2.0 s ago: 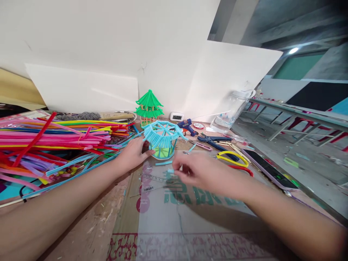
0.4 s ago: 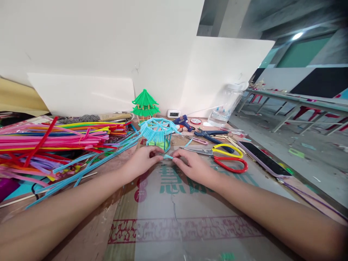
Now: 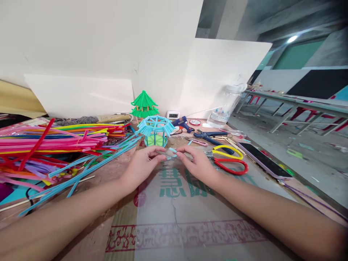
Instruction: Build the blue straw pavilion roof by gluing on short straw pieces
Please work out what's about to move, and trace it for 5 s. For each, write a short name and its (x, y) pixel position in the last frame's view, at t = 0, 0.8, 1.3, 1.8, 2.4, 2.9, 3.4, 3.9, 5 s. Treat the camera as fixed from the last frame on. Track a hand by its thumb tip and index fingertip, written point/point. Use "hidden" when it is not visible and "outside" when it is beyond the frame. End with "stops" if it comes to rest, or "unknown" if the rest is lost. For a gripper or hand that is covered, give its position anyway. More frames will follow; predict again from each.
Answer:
short blue pipe-cleaner piece: (172, 150) (171, 157) (170, 159) (170, 157) (168, 158) (169, 158) stops
left hand: (166, 156)/(166, 153) (168, 156)/(170, 160) (169, 160)/(167, 169) (171, 168)/(173, 164) (168, 162)/(169, 153) (168, 163)/(170, 154) (168, 162)/(170, 165) stops
right hand: (177, 154)/(174, 155) (175, 161)/(173, 163) (170, 162)/(171, 168) (171, 158)/(173, 164) (171, 160)/(171, 161) (171, 160)/(171, 162) (171, 160)/(171, 162) (171, 161)/(169, 159) (172, 160)/(168, 159)

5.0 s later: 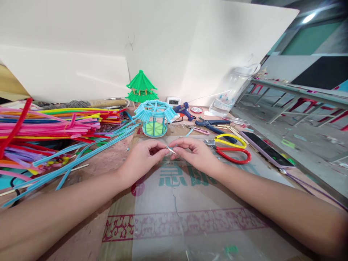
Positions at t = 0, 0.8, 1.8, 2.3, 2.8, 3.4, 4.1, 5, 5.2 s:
short blue pipe-cleaner piece: (170, 149) (172, 150) (170, 148) (169, 147) (170, 146) (170, 149) (164, 137) (167, 153) (167, 153)
clear plastic triangle ruler: hidden (178, 160) (178, 160) (178, 160) hidden hidden (176, 141) stops
left hand: (170, 150)/(171, 155) (169, 151)/(170, 154) (169, 149)/(169, 153) (173, 156)/(173, 149) (171, 176)/(169, 164) (175, 153)/(174, 155) (166, 139)/(169, 143) (169, 146)/(168, 152) (170, 147)/(169, 153)
right hand: (172, 149)/(169, 148) (175, 146)/(171, 148) (174, 149)/(169, 147) (174, 150)/(170, 146) (176, 145)/(178, 146) (179, 150)/(173, 151) (175, 141)/(175, 145) (176, 143)/(171, 140) (175, 144)/(170, 141)

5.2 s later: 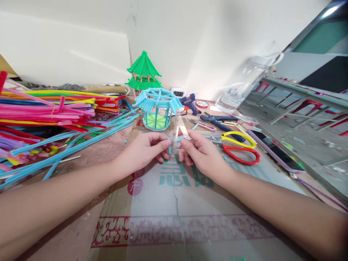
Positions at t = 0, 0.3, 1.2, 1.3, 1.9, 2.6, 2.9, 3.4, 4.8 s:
clear plastic triangle ruler: (180, 134) (179, 136) (182, 139) (188, 134) (182, 152) (185, 153) (190, 145) (182, 137) (177, 136)
right hand: (180, 139)/(174, 135) (180, 140)/(172, 136) (180, 146)/(184, 147) (182, 150)/(189, 146) (170, 151)/(170, 153) (173, 146)/(177, 154) (178, 145)/(182, 159) (178, 139)/(175, 137) (183, 137)/(178, 139)

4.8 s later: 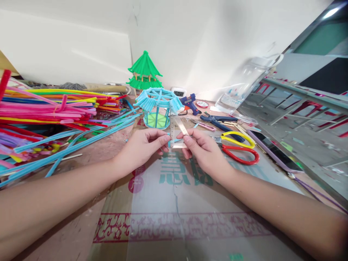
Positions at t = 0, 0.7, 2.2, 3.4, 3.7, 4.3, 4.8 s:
short blue pipe-cleaner piece: (169, 144) (170, 144) hidden (177, 146) hidden hidden hidden
long blue pipe cleaner: hidden hidden (182, 138) (203, 126) (175, 140) (188, 127) (228, 105)
left hand: (173, 137)/(171, 145) (174, 138)/(172, 145) (155, 117)/(155, 124) (175, 145)/(177, 147) (158, 141)/(157, 145) (156, 114)/(153, 114) (172, 119)/(166, 123)
right hand: (183, 136)/(178, 139) (185, 137)/(179, 138) (183, 141)/(184, 146) (180, 142)/(177, 143) (179, 140)/(179, 140) (174, 149)/(176, 149) (176, 144)/(177, 145)

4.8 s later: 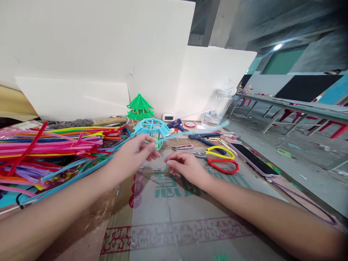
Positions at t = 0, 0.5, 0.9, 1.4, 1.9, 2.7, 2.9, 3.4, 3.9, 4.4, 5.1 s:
long blue pipe cleaner: (193, 133) (167, 137) (174, 135) (174, 133) (179, 138) (189, 143) (181, 146) (195, 142) (186, 139) (186, 143) (183, 141)
left hand: (158, 144)/(155, 147) (163, 158)/(162, 161) (161, 159)/(161, 162) (161, 159)/(162, 162) (163, 162)/(164, 164) (165, 165)/(163, 160) (165, 166)/(164, 160) (166, 166)/(169, 167) (166, 165)/(164, 170) (167, 170)/(166, 174) (166, 167)/(164, 171)

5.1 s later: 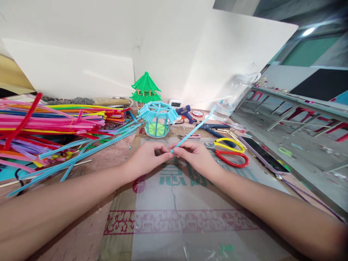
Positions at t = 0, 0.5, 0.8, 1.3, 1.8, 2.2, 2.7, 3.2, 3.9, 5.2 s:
long blue pipe cleaner: (196, 128) (197, 130) (197, 131) (209, 129) (198, 133) (212, 135) (204, 134) (216, 134) (203, 122) (209, 122)
right hand: (173, 149)/(170, 151) (174, 148)/(176, 153) (174, 148)/(176, 154) (174, 146)/(176, 153) (173, 147)/(176, 155) (174, 145)/(176, 152) (172, 149)/(176, 156) (172, 149)/(175, 155) (180, 142)/(178, 151) (174, 150)/(173, 154)

